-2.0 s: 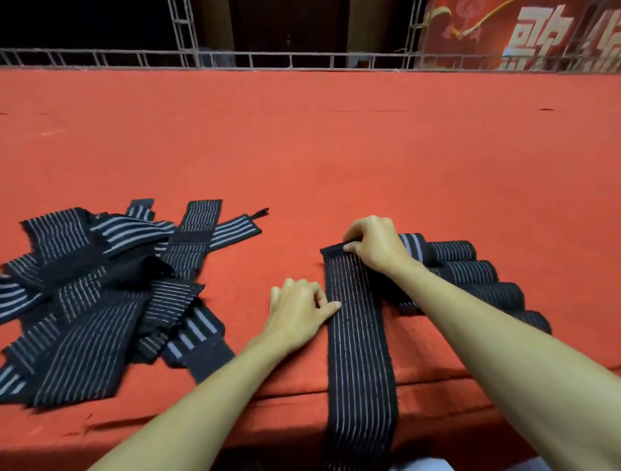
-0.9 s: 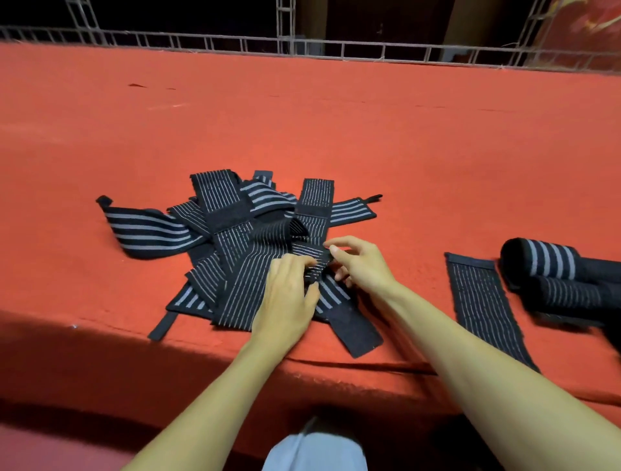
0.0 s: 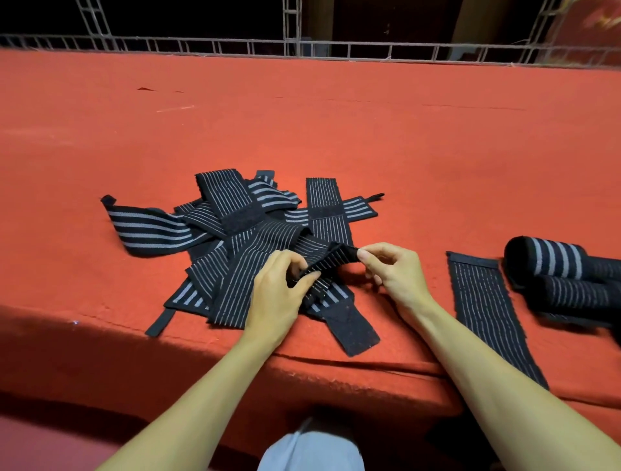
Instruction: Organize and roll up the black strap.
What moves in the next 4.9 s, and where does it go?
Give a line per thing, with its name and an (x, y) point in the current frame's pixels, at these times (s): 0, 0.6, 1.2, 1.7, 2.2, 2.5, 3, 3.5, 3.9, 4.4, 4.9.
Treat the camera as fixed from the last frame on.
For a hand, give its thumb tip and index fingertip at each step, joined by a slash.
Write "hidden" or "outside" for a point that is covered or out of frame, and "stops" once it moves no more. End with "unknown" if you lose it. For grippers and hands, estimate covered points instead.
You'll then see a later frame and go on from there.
black pinstriped strap: (492, 316) (492, 316) (492, 316) (492, 316) (492, 316) (492, 316) (492, 316) (492, 316) (509, 360) (590, 371) (550, 443)
black pinstriped strap: (325, 254) (331, 265) (347, 238) (426, 185) (497, 296) (423, 342) (397, 340) (380, 359) stops
left hand: (317, 274)/(306, 271) (309, 290)/(319, 288) (342, 287)/(326, 276) (443, 208)/(421, 181) outside (468, 319)/(468, 315) (416, 289)/(399, 298) (464, 303)/(472, 292) (490, 325)/(481, 299) (511, 305)/(482, 278) (481, 323)/(481, 303)
right hand: (359, 252)/(356, 256) (353, 252)/(355, 264) (399, 239)/(398, 250) (539, 124)/(539, 137) outside (501, 224)/(499, 218) (446, 232)/(451, 230) (507, 242)/(491, 238) (481, 255)/(483, 247) (523, 201)/(528, 202) (486, 221)/(492, 229)

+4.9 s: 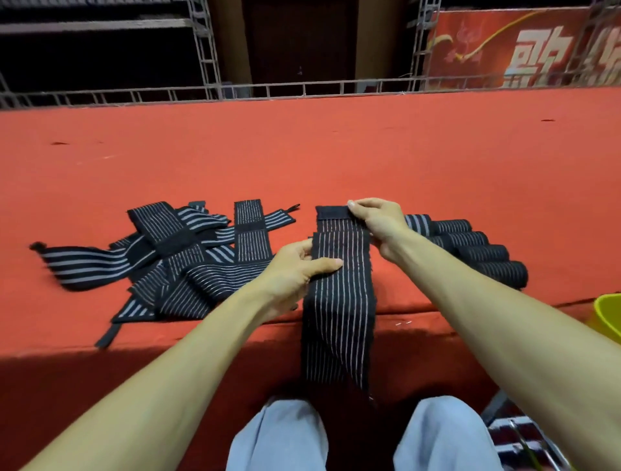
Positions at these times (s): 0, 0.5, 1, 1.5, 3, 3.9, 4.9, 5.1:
black pinstriped strap: (343, 296) (331, 298) (328, 288) (329, 295) (344, 293) (338, 302) stops
black pinstriped strap: (318, 357) (318, 357) (330, 328) (330, 340) (339, 320) (335, 333) (335, 326) (334, 327)
left hand: (341, 264)/(343, 254) (310, 252)/(313, 253) (309, 228)/(309, 231) (308, 233)/(307, 231) (323, 217)/(329, 222) (318, 250)/(321, 240) (324, 250)/(326, 242) (320, 253)/(324, 246)
right hand: (346, 203)/(348, 207) (332, 252)/(335, 251) (331, 231)/(331, 229) (330, 236)/(334, 236) (340, 211)/(345, 219) (335, 252)/(333, 243) (333, 258)/(336, 247) (330, 249)/(330, 255)

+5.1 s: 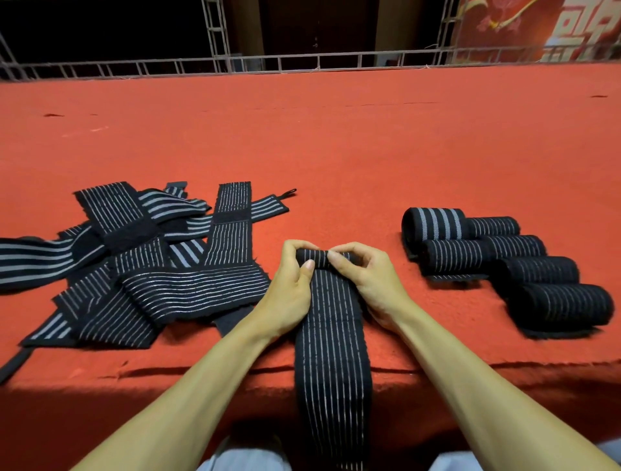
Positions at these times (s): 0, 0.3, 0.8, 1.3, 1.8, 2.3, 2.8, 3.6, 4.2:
black pinstriped strap: (333, 335) (333, 331) (336, 336) (338, 336) (339, 329) (342, 332) (338, 330) (338, 320) (342, 309)
black pinstriped strap: (332, 340) (332, 336) (335, 339) (337, 339) (338, 332) (340, 334) (336, 332) (336, 322) (338, 311)
left hand: (311, 258)/(317, 249) (317, 256)/(326, 246) (314, 259)/(319, 247) (318, 268)/(326, 251) (314, 261)/(318, 245) (330, 261)/(324, 243) (313, 263)/(315, 245) (323, 257)/(315, 234) (312, 274)/(320, 235)
right hand: (325, 254)/(325, 261) (334, 245)/(328, 259) (327, 267)/(331, 249) (331, 257)/(329, 252) (328, 257)/(336, 245) (333, 256)/(333, 248) (328, 256)/(333, 243) (328, 269)/(348, 228) (338, 239)/(328, 247)

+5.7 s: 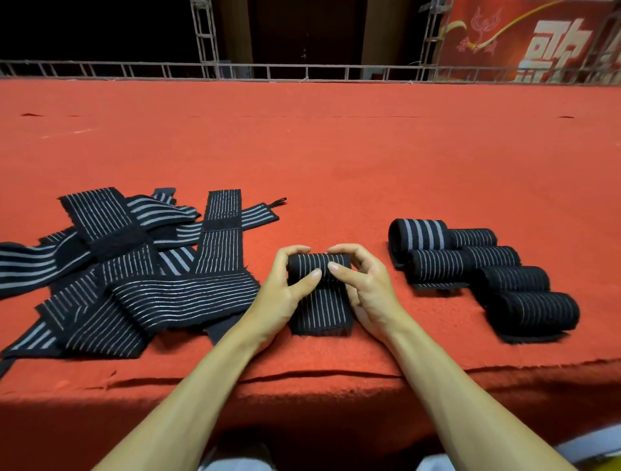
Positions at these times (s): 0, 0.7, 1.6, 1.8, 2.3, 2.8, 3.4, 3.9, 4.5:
black pinstriped strap: (320, 285) (314, 274) (330, 285) (377, 290) (462, 303) (461, 299) stops
black pinstriped strap: (320, 285) (314, 274) (330, 285) (377, 290) (462, 303) (461, 299) stops
black pinstriped strap: (175, 301) (175, 301) (175, 301) (175, 301) (175, 301) (175, 301) (175, 301) (208, 295) (255, 282)
left hand: (322, 271)/(314, 250) (310, 278)/(306, 252) (327, 278)/(325, 270) (372, 285)/(367, 275) (443, 304)/(449, 285) (453, 304)/(439, 279) (219, 289)/(235, 273) (193, 301)/(190, 273) (211, 274)/(209, 272)
right hand: (324, 269)/(327, 254) (327, 250)/(320, 255) (344, 297)/(339, 271) (392, 303)/(384, 273) (512, 280)/(510, 261) (494, 271)/(491, 250) (287, 288)/(288, 279) (242, 282)/(248, 287) (377, 249)/(371, 250)

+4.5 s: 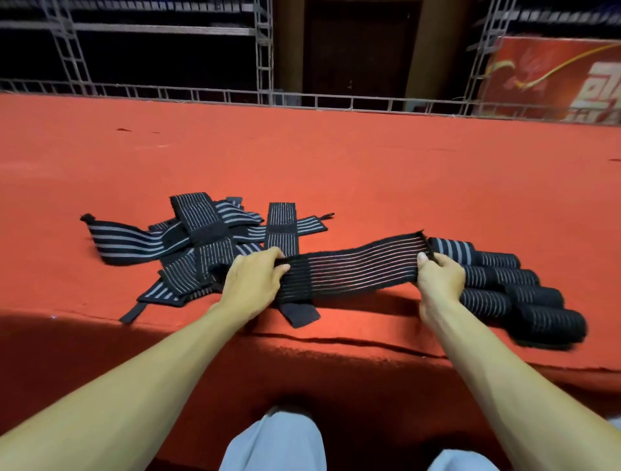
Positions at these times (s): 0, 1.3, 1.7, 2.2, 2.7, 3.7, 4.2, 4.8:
black pinstriped strap: (310, 274) (304, 279) (316, 260) (314, 269) (317, 273) (420, 272) (455, 317) (419, 308)
left hand: (285, 259)/(282, 259) (274, 264)/(274, 259) (317, 217)/(327, 204) (303, 247)/(303, 251) (324, 249)/(321, 244) (406, 231)/(414, 249) (438, 243)/(443, 245) (392, 277)/(382, 290)
right hand: (414, 257)/(409, 257) (355, 262)/(358, 249) (316, 232)/(306, 230) (338, 261)/(334, 264) (325, 270)/(325, 267) (411, 210)/(408, 205) (439, 182)/(433, 184) (415, 230)/(415, 228)

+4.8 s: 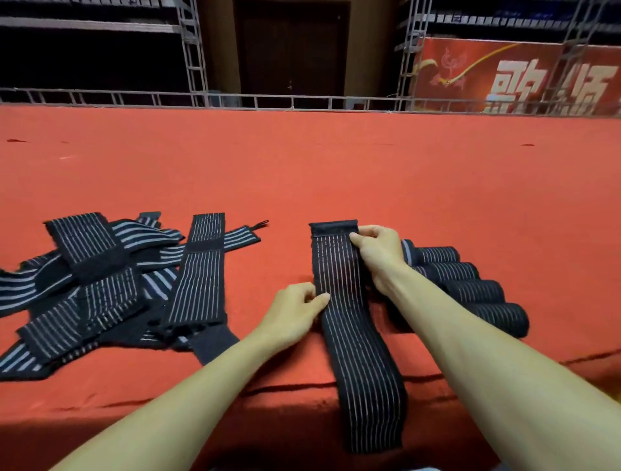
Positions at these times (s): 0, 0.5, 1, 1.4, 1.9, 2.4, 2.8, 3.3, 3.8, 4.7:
black pinstriped strap: (354, 330) (357, 339) (330, 309) stops
black pinstriped strap with velcro patch: (201, 264) (201, 264) (201, 264) (175, 262) (203, 267) (255, 292) (245, 318) (253, 328) (258, 319) (249, 321)
left hand: (327, 292)/(315, 310) (323, 287)/(312, 272) (195, 324)/(199, 303) (186, 298)/(196, 298) (220, 308)/(230, 306) (242, 290)/(246, 282) (232, 326)/(230, 307) (180, 267)/(197, 265) (197, 252)/(188, 230) (186, 230)/(215, 247)
right hand: (348, 234)/(347, 232) (342, 245)/(341, 224) (240, 305)/(238, 299) (233, 280)/(229, 290) (228, 290)/(234, 299) (276, 310)/(276, 312) (280, 313)/(280, 318) (244, 268)/(246, 262) (229, 235)/(233, 224) (239, 247)/(247, 229)

